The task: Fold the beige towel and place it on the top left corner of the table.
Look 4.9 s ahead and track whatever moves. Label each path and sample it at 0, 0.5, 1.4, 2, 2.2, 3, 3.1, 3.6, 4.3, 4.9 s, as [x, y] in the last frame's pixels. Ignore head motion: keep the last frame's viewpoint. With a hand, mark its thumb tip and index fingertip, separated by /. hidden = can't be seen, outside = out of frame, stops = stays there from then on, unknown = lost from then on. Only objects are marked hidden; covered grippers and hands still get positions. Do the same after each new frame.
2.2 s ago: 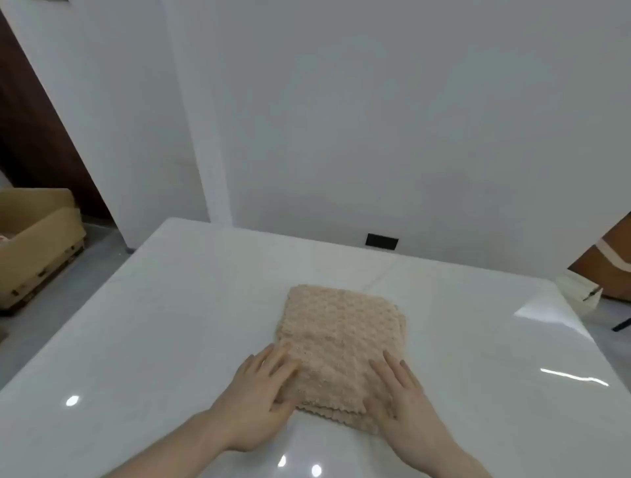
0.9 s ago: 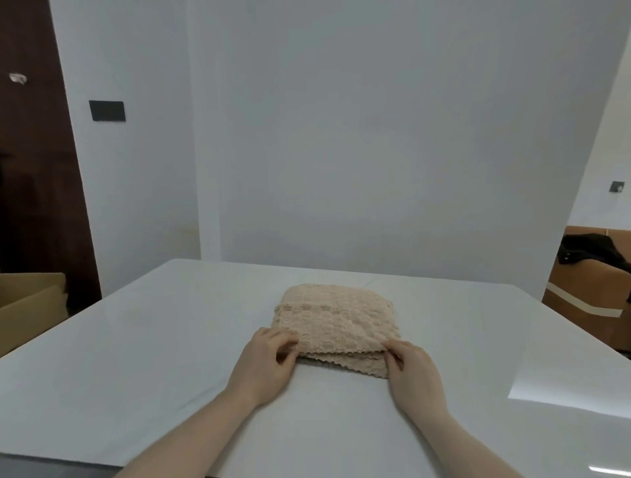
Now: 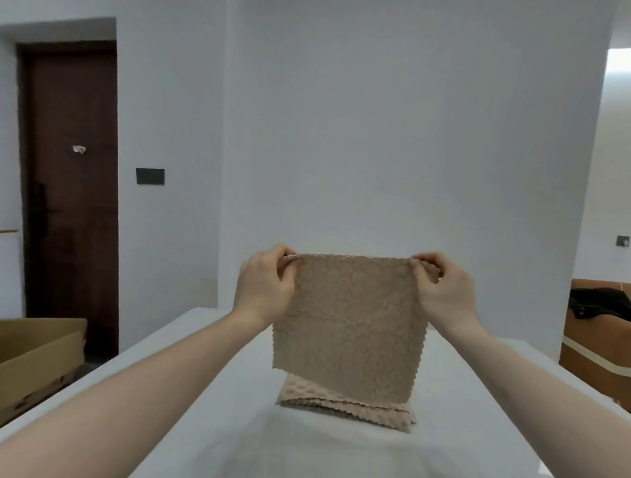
beige textured towel: [350, 325] [341, 442] [340, 430] [337, 456] [336, 462] [349, 456] [346, 458] [327, 460] [336, 460] [324, 456]
left hand: [296, 259]/[298, 265] [290, 331]/[280, 345] [287, 357]/[292, 361] [272, 446]/[277, 443] [271, 476]/[273, 477] [351, 468]/[338, 425] [340, 464]/[326, 420] [274, 437]/[264, 409] [277, 445]/[267, 413] [278, 447]/[269, 415]
right hand: [415, 261]/[411, 262] [399, 332]/[399, 334] [388, 362]/[387, 366] [404, 463]/[403, 472] outside [366, 460]/[370, 427] [366, 460]/[371, 426] [372, 454]/[401, 427] [394, 451]/[396, 457] [358, 409]/[365, 390]

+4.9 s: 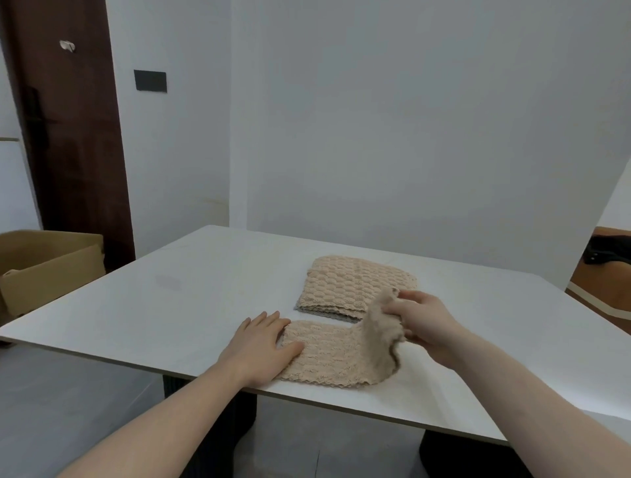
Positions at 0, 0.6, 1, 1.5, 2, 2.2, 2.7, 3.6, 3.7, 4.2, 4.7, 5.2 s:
beige textured towel: [343, 352] [307, 351] [312, 347] [313, 349] [323, 351] [324, 351] [318, 352] [295, 303] [291, 289] [237, 241] [148, 226] [160, 216]
left hand: [301, 340]/[290, 315] [287, 325]/[296, 328] [295, 334]/[280, 337] [301, 343]/[308, 317] [300, 346]/[303, 316] [298, 344]/[302, 315] [303, 336]/[293, 327] [265, 271]/[266, 268] [256, 260]/[260, 254] [194, 219]/[208, 206] [107, 199]/[124, 184] [122, 185]/[138, 177]
right hand: [383, 312]/[388, 298] [318, 322]/[320, 303] [328, 360]/[329, 332] [322, 349]/[326, 318] [344, 357]/[352, 330] [349, 352]/[362, 329] [348, 353]/[360, 330] [333, 285]/[327, 280] [326, 266]/[318, 262] [268, 213]/[266, 210] [167, 206]/[168, 206] [170, 199]/[175, 204]

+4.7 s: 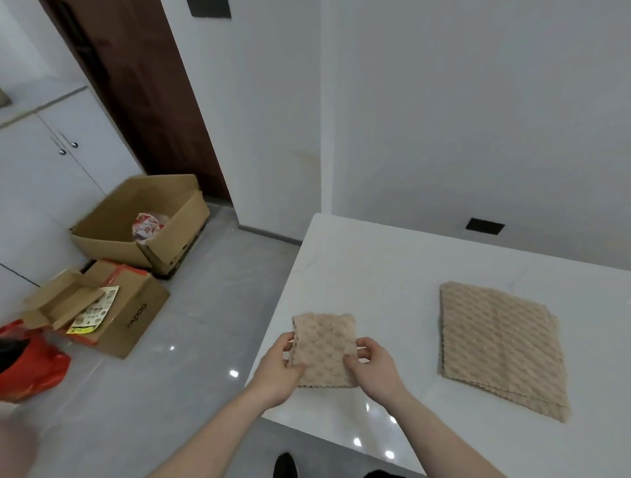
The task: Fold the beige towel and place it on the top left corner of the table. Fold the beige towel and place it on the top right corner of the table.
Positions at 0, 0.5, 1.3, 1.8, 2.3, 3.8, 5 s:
beige textured towel: [324, 350] [320, 316] [326, 246] [331, 232] stops
left hand: [303, 362]/[306, 336] [294, 316]/[299, 293] [305, 240]/[311, 229] [313, 227]/[317, 215] [304, 245]/[314, 228] [424, 395]/[429, 358] [548, 450]/[540, 412]
right hand: [348, 357]/[347, 351] [338, 324]/[338, 319] [333, 244]/[337, 242] [336, 232]/[347, 227] [335, 250]/[347, 237] [486, 427]/[484, 385] outside

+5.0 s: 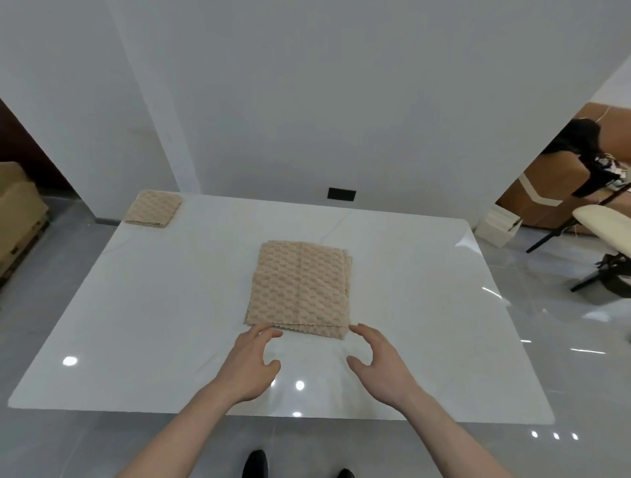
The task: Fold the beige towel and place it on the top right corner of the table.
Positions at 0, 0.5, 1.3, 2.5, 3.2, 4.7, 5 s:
beige textured towel: [300, 284] [300, 284] [301, 283] [302, 279] [304, 313] [322, 331] [322, 345]
left hand: [276, 357]/[280, 329] [304, 352]/[304, 325] [288, 326]/[288, 305] [259, 316]/[267, 313] [252, 324]/[250, 327] [273, 320]/[278, 318] [276, 349]/[277, 354]
right hand: [351, 357]/[351, 325] [371, 348]/[365, 319] [327, 329]/[325, 312] [338, 321]/[333, 316] [383, 325]/[369, 324] [378, 324]/[370, 324] [379, 357]/[371, 362]

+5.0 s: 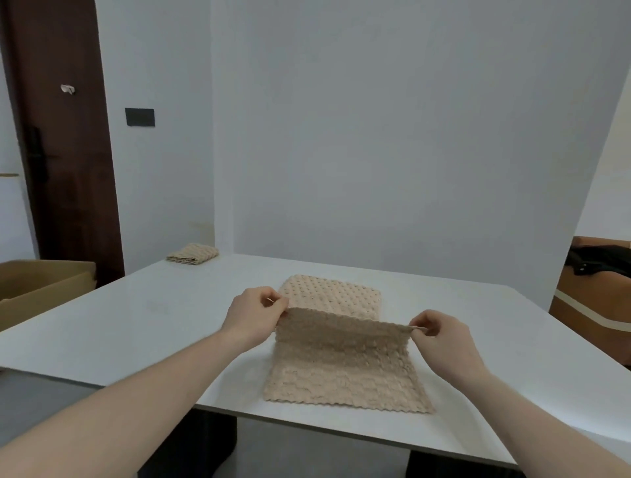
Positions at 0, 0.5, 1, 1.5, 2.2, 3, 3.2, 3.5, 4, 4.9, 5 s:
beige textured towel: [345, 360] [345, 371] [346, 376] [359, 372] [329, 375] [346, 377] [348, 371] [324, 371] [302, 378] [305, 371] [304, 370]
left hand: [285, 299]/[286, 308] [275, 366]/[280, 371] [292, 360]/[286, 367] [361, 380]/[351, 348] [290, 360]/[278, 334] [287, 361]/[279, 338] [285, 360]/[279, 337] [278, 358]/[280, 337] [275, 350]/[289, 348] [287, 354]/[280, 359] [280, 349]/[273, 349]
right hand: [420, 334]/[410, 335] [424, 391]/[415, 392] [420, 386]/[413, 388] [371, 373]/[377, 346] [377, 371]/[384, 346] [404, 354]/[410, 373] [398, 337]/[405, 341] [357, 319]/[359, 320] [297, 345]/[302, 339] [319, 371]/[318, 345] [318, 374]/[322, 343]

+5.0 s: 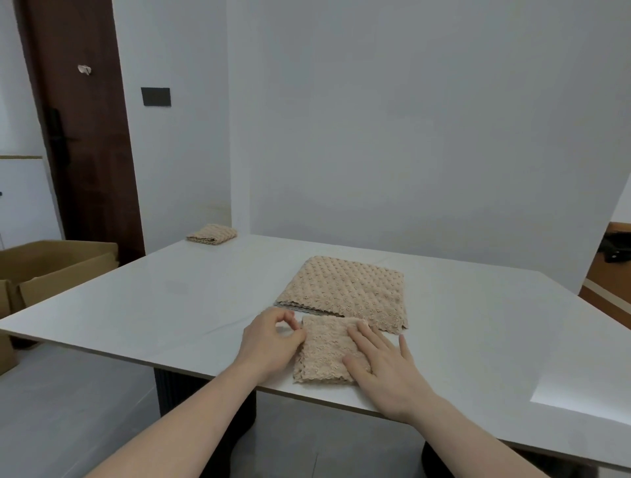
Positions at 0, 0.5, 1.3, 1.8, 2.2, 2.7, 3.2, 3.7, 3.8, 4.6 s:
beige textured towel: [331, 349] [337, 349] [338, 348] [341, 345] [347, 283] [428, 249] [578, 254] [620, 254] [628, 256] outside
left hand: [306, 327]/[300, 327] [323, 351]/[321, 320] [319, 333]/[300, 316] [326, 342]/[309, 341] [321, 283]/[308, 281] [398, 251]/[381, 231] [572, 257]/[520, 224] [616, 247]/[563, 230] [621, 249]/[569, 232] outside
right hand: [347, 353]/[349, 323] [346, 354]/[361, 323] [364, 343]/[381, 323] [356, 350]/[375, 332] [374, 289]/[378, 293] [459, 257]/[455, 262] [620, 262]/[589, 267] outside outside outside

